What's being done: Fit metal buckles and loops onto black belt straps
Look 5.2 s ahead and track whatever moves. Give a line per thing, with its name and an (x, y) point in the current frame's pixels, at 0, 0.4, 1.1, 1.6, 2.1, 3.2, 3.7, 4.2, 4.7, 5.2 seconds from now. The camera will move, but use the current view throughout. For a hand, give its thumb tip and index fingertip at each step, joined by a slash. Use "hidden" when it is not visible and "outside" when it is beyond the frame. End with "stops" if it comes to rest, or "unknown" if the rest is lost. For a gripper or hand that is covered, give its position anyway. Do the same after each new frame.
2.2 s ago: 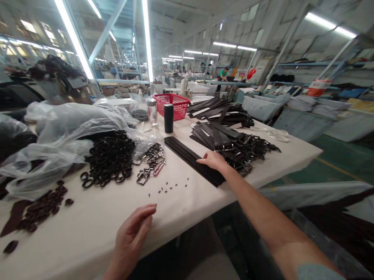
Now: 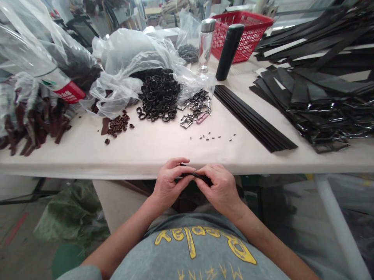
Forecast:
black belt strap: (194, 174) (211, 169) (232, 163) (228, 163) (211, 155) (202, 171) (203, 166) (201, 169) (203, 169) (213, 169)
black keeper loop: hidden hidden (154, 119) (166, 126) (196, 151) (191, 162) (207, 163) (208, 171) hidden hidden
left hand: (192, 176)/(194, 172) (201, 185)/(201, 187) (156, 121)/(157, 119) (167, 125)/(163, 128) (195, 150)/(190, 152) (195, 152)/(194, 155) (206, 161)/(211, 154) (205, 165)/(208, 160) (202, 161)/(198, 155) (193, 137)/(193, 139)
right hand: (197, 176)/(197, 178) (210, 170)/(209, 171) (232, 162)/(231, 161) (228, 161)/(227, 161) (212, 156)/(212, 155) (208, 171)/(205, 174) (209, 168)/(208, 166) (213, 175)/(212, 178) (203, 174)/(205, 164) (214, 168)/(213, 166)

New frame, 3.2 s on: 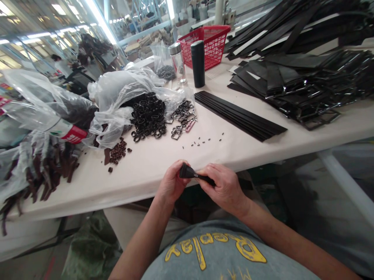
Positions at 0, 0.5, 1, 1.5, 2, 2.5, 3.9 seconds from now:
black belt strap: (200, 177) (200, 171) (198, 175) (199, 175) (209, 171) (216, 168) (218, 171)
black keeper loop: (183, 172) (199, 169) (202, 176) hidden hidden hidden hidden
metal belt buckle: hidden hidden hidden hidden hidden (178, 136) (178, 147)
tangled metal buckles: hidden hidden (176, 133) (176, 133) (176, 133) (179, 134) (178, 148)
left hand: (184, 161)/(186, 164) (196, 167)/(201, 159) (197, 171)/(201, 165) (192, 168)/(190, 163) (182, 147)/(184, 148) (176, 144)/(177, 146) (176, 145)/(176, 148)
right hand: (201, 176)/(200, 179) (202, 173)/(200, 171) (208, 179)/(209, 182) (198, 180)/(198, 170) (207, 172)/(207, 170) (214, 170)/(214, 166) (216, 173)/(216, 167)

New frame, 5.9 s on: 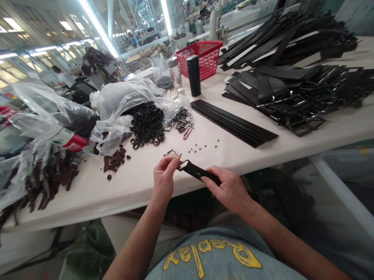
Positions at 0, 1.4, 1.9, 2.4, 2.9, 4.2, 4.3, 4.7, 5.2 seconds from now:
black belt strap: (202, 173) (198, 171) (197, 175) (198, 172) (197, 176) (202, 183) (201, 185) (201, 200) (203, 201)
metal belt buckle: (182, 165) (201, 177) (203, 178) (204, 179) (203, 178) (208, 174) (207, 175) (195, 187) (190, 196)
left hand: (178, 158)/(178, 161) (196, 173)/(187, 158) (198, 177)/(195, 173) (199, 177)/(197, 170) (196, 176)/(195, 175) (198, 187)/(202, 180) (196, 187)/(200, 182) (197, 201)/(197, 189) (183, 196)/(182, 196)
right hand: (205, 177)/(204, 176) (202, 180)/(202, 188) (204, 179)/(204, 188) (200, 181)/(204, 190) (201, 183)/(205, 191) (202, 181)/(207, 190) (203, 181)/(207, 191) (201, 194)/(206, 202) (219, 212)/(219, 212)

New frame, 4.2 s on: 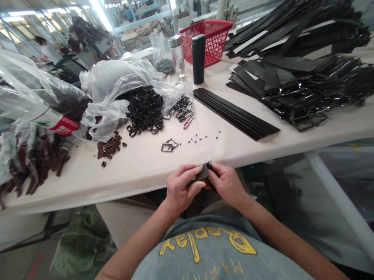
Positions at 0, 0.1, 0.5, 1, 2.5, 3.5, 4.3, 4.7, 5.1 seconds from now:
black belt strap: (203, 173) (201, 175) (200, 189) (203, 191) (213, 141) (219, 118) (214, 119) (212, 123) (208, 125)
black keeper loop: hidden hidden hidden hidden (213, 137) (217, 113) (214, 115) (211, 119) (207, 123)
metal belt buckle: (209, 165) (208, 166) (195, 176) (189, 185) hidden (224, 147) (221, 149) hidden hidden
black keeper loop: hidden hidden hidden hidden hidden hidden (191, 121) (207, 139) (209, 137)
left hand: (199, 177)/(203, 171) (196, 177)/(201, 172) (197, 190)/(197, 179) (183, 185)/(182, 185) (224, 180)/(220, 184) (169, 140)/(170, 135) (192, 124)/(188, 127) (208, 136)/(205, 136) (211, 135)/(210, 135)
right hand: (203, 171)/(206, 180) (203, 172)/(207, 181) (200, 184)/(204, 192) (217, 201)/(216, 201) (212, 171)/(203, 169) (220, 134)/(216, 141) (217, 137)/(215, 145) (213, 140)/(212, 146) (209, 145)/(209, 149)

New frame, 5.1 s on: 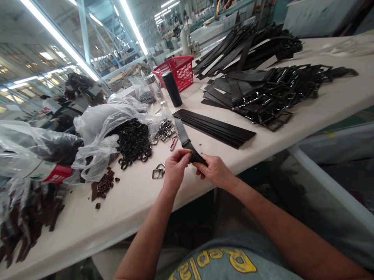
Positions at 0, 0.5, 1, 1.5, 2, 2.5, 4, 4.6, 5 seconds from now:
black belt strap: (188, 145) (187, 146) (189, 144) (190, 143) (191, 145) (188, 150) (178, 155) (175, 152) (172, 151)
black keeper loop: (186, 143) (186, 144) (187, 142) (189, 140) (190, 142) (184, 147) hidden hidden (188, 159)
black keeper loop: (191, 156) (194, 159) (196, 157) (201, 161) hidden hidden hidden hidden hidden
left hand: (191, 154)/(191, 154) (194, 160)/(196, 156) (194, 161)/(193, 157) (197, 163)/(199, 161) (180, 147)/(187, 150) (177, 143)/(185, 141) (198, 157)/(203, 156) (186, 151)/(191, 146) (186, 153)/(190, 155)
right hand: (193, 164)/(195, 167) (192, 164)/(196, 168) (194, 163)/(196, 165) (198, 170)/(197, 165) (201, 158)/(200, 165) (198, 163)/(200, 170) (195, 166)/(191, 167) (194, 163)/(198, 168) (194, 162)/(195, 165)

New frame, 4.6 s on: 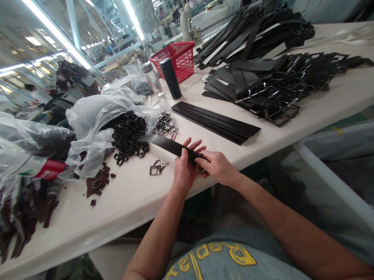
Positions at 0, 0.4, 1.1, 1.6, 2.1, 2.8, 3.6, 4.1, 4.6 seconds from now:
black belt strap: (174, 148) (170, 147) (167, 143) (170, 144) (163, 144) (218, 97) (223, 102) (219, 96) (243, 69)
left hand: (185, 147)/(191, 142) (186, 150)/(190, 151) (188, 151)/(184, 148) (192, 155)/(186, 149) (192, 153)/(195, 151) (180, 190)/(185, 183) (178, 187)/(186, 186) unknown
right hand: (194, 159)/(198, 165) (194, 158)/(195, 162) (193, 161)/(193, 163) (193, 159)/(191, 155) (194, 159)/(194, 163) (238, 103)/(240, 111) (226, 104)/(224, 101) (228, 98)/(232, 93) (250, 60)/(253, 54)

